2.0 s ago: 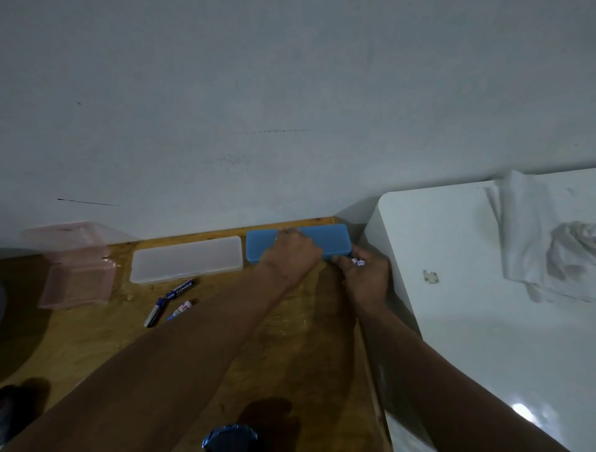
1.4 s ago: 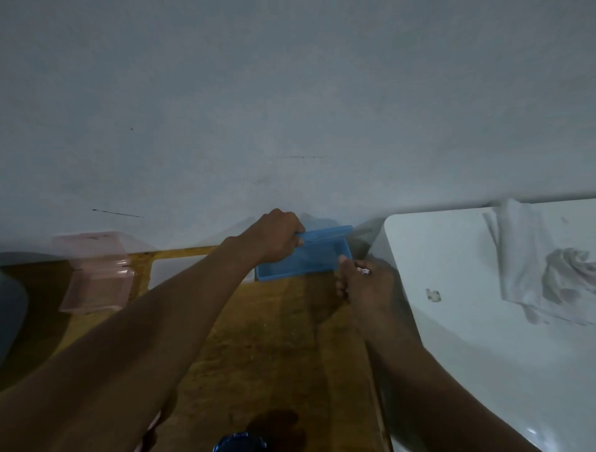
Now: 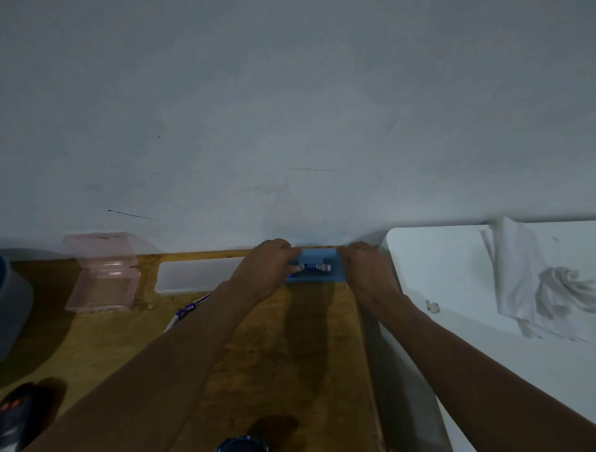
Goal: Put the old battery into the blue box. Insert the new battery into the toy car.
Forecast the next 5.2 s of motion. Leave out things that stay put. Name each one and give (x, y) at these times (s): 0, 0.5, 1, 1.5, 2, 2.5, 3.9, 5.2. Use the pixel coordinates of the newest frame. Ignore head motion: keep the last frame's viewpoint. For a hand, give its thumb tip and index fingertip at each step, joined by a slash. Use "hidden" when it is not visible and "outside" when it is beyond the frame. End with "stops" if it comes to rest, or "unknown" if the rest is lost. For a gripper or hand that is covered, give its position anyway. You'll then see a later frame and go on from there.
blue and white battery: (195, 324) (195, 324) (195, 324) (195, 324) (195, 324) (195, 324) hidden (211, 320)
blue toy car with black underside: (243, 445) (243, 445) (243, 445) (243, 445) (243, 445) (243, 445) (199, 384) (182, 323)
left hand: (294, 265)/(298, 247) (273, 278)/(279, 258) (269, 286)/(275, 270) (269, 284)/(275, 268) (275, 278)/(278, 254) outside/(222, 406) outside (123, 416)/(102, 317)
right hand: (340, 259)/(338, 242) (335, 286)/(335, 264) (337, 286)/(338, 267) (337, 284)/(337, 266) (335, 286)/(340, 266) outside/(300, 420) outside (196, 329)/(188, 316)

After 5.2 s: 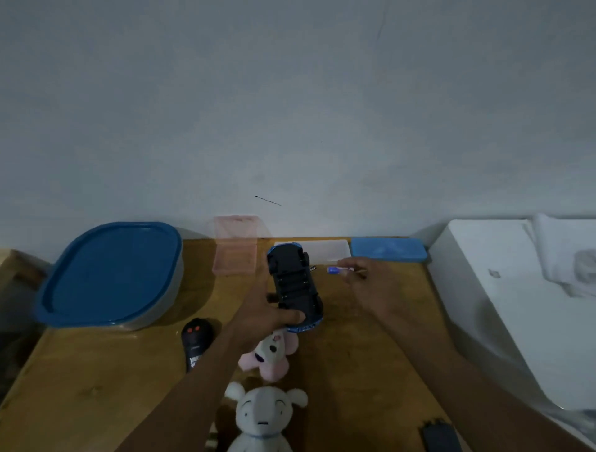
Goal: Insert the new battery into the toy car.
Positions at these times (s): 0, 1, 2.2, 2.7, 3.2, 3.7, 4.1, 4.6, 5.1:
blue and white battery: (340, 270) (288, 283) (263, 276) (267, 269) (280, 266) (284, 274) hidden hidden hidden
dark blue battery: hidden hidden (303, 273) (308, 279) (320, 264) (299, 266) hidden hidden hidden
blue toy car with black underside: (295, 286) (296, 289) (266, 289) (271, 286) (285, 277) (292, 281) (286, 286) (290, 288) (292, 291)
left hand: (306, 318)/(284, 256) (293, 333)/(275, 260) (271, 313)/(256, 255) (274, 301)/(263, 254) (287, 303)/(273, 246) (293, 317)/(275, 248) (290, 324)/(269, 252) (294, 326)/(276, 255) (290, 332)/(280, 264)
right hand: (343, 268)/(335, 260) (295, 281)/(298, 277) (313, 268)/(311, 267) (311, 275)/(306, 269) (317, 253)/(319, 249) (298, 261)/(299, 261) (277, 286)/(265, 281) (283, 291)/(273, 283) (282, 295)/(272, 286)

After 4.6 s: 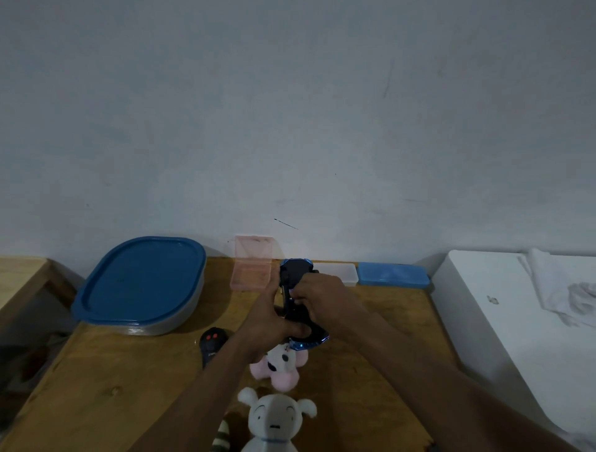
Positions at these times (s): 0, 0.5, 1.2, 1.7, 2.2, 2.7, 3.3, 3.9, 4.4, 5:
blue and white battery: hidden hidden (288, 285) (282, 281) (276, 277) (276, 274) (291, 279) (292, 276) (304, 289) (366, 350)
dark blue battery: hidden hidden (291, 293) (284, 288) (277, 284) (278, 281) (291, 286) (293, 284) (304, 298) (368, 360)
dark blue battery: (301, 308) (301, 308) (301, 308) (301, 308) (307, 293) (314, 276) (294, 293) (293, 295) (305, 306) (359, 361)
blue toy car with black underside: (301, 304) (302, 306) (293, 296) (285, 290) (277, 284) (279, 283) (292, 289) (294, 286) (305, 301) (368, 364)
right hand: (299, 299)/(289, 291) (298, 302)/(290, 293) (299, 284)/(293, 274) unknown

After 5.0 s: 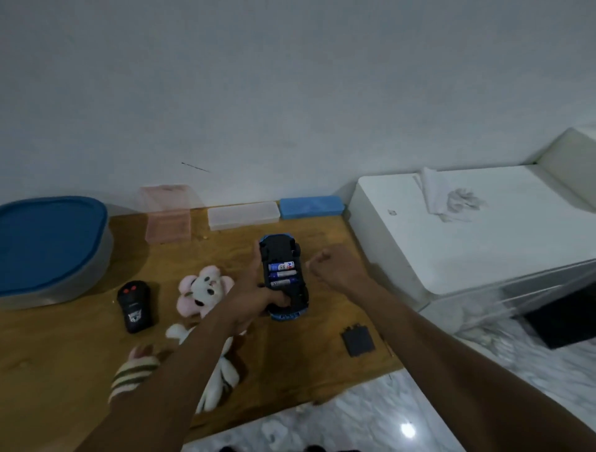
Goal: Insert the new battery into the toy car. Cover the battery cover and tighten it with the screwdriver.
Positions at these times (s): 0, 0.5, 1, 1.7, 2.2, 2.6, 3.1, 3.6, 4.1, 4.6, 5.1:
blue and white battery: (281, 266) (314, 322) (317, 329) (323, 319) hidden hidden hidden hidden hidden hidden hidden
dark blue battery: (283, 274) (316, 331) (321, 338) (325, 328) hidden hidden hidden hidden hidden hidden hidden
dark blue battery: (284, 282) (312, 339) (315, 345) (319, 334) hidden hidden hidden hidden hidden hidden hidden
blue toy car with black underside: (284, 277) (318, 333) (321, 340) (326, 330) (315, 305) (302, 302) (298, 299) (299, 299) (301, 298) (304, 305) (331, 324)
black battery cover: (358, 340) (367, 341) (368, 341) (379, 308) (331, 306) (312, 303) (309, 301) (310, 301) (310, 302) (315, 309) (344, 327)
left hand: (286, 304)/(267, 244) (326, 363)/(289, 301) (331, 370)/(297, 307) (337, 360)/(303, 293) (325, 335)/(291, 263) (307, 331)/(287, 262) (305, 330)/(277, 260) (305, 331)/(276, 260) (302, 303)/(278, 259) (301, 310)/(299, 280) (333, 331)/(321, 299)
right hand: (307, 263)/(310, 273) (373, 348)/(366, 325) (367, 350)/(358, 324) (376, 303)/(375, 295) (332, 292)/(329, 283) (320, 288)/(314, 278) (315, 286)/(311, 277) (316, 287)/(311, 279) (313, 291)/(311, 268) (315, 302)/(328, 277) (382, 309)/(379, 307)

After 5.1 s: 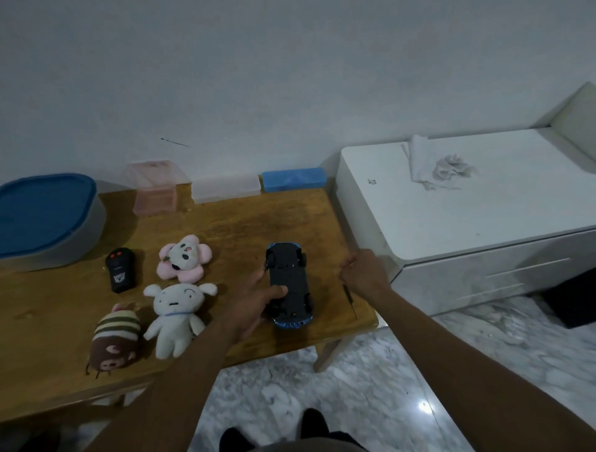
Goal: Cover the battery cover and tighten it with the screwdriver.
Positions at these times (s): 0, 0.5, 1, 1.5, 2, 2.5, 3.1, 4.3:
blue toy car with black underside: (289, 284) (304, 289) (287, 250) (275, 235) (271, 235) (270, 236) (271, 238) (270, 243)
black battery cover: (289, 282) (303, 288) (286, 248) (275, 230) (270, 230) (270, 231) (271, 233) (270, 238)
small black screwdriver: (350, 299) (351, 288) (317, 204) (291, 183) (280, 187) (279, 189) (277, 192) (274, 192)
left hand: (287, 289)/(282, 261) (304, 297)/(289, 268) (285, 257)/(277, 227) (273, 237)/(266, 209) (267, 238)/(256, 207) (268, 240)/(257, 209) (267, 242)/(259, 211) (266, 247)/(252, 214)
right hand: (343, 272)/(341, 270) (354, 287)/(353, 289) (317, 204)/(320, 182) (294, 179)/(295, 162) (283, 181)/(284, 164) (283, 183)/(282, 167) (280, 186)/(276, 170) (274, 183)/(271, 174)

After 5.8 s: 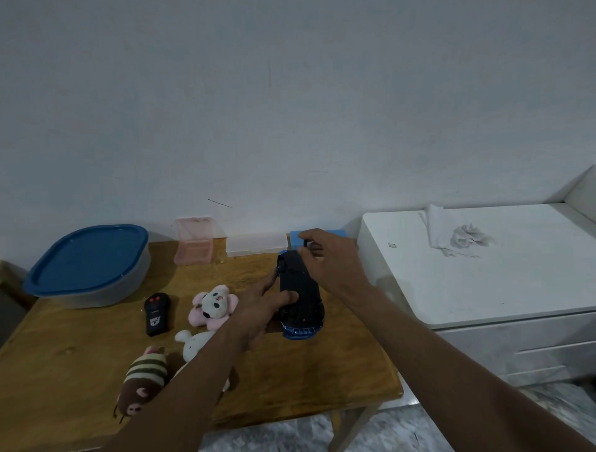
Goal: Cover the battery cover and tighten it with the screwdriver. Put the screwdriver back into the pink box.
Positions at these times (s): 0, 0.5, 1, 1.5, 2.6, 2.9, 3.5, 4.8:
blue toy car with black underside: (300, 294) (306, 300) (309, 303) (316, 308) (297, 324) (296, 326) (300, 339) (286, 322)
black battery cover: (300, 288) (306, 295) (308, 297) (314, 301) (296, 322) hidden hidden hidden
small black screwdriver: (305, 248) (312, 253) (314, 258) (308, 255) (337, 292) (339, 299) (343, 306) (223, 241)
left hand: (297, 296)/(284, 266) (302, 303)/(292, 271) (306, 305)/(294, 274) (315, 308)/(302, 273) (289, 324)/(306, 315) (310, 329)/(309, 331) (319, 346)/(273, 329) (192, 263)/(176, 246)
right hand: (300, 242)/(301, 233) (308, 246)/(309, 235) (313, 253)/(311, 248) (307, 251)/(309, 246) (340, 276)/(342, 270) (341, 284)/(343, 278) (345, 291)/(346, 284) (231, 246)/(231, 241)

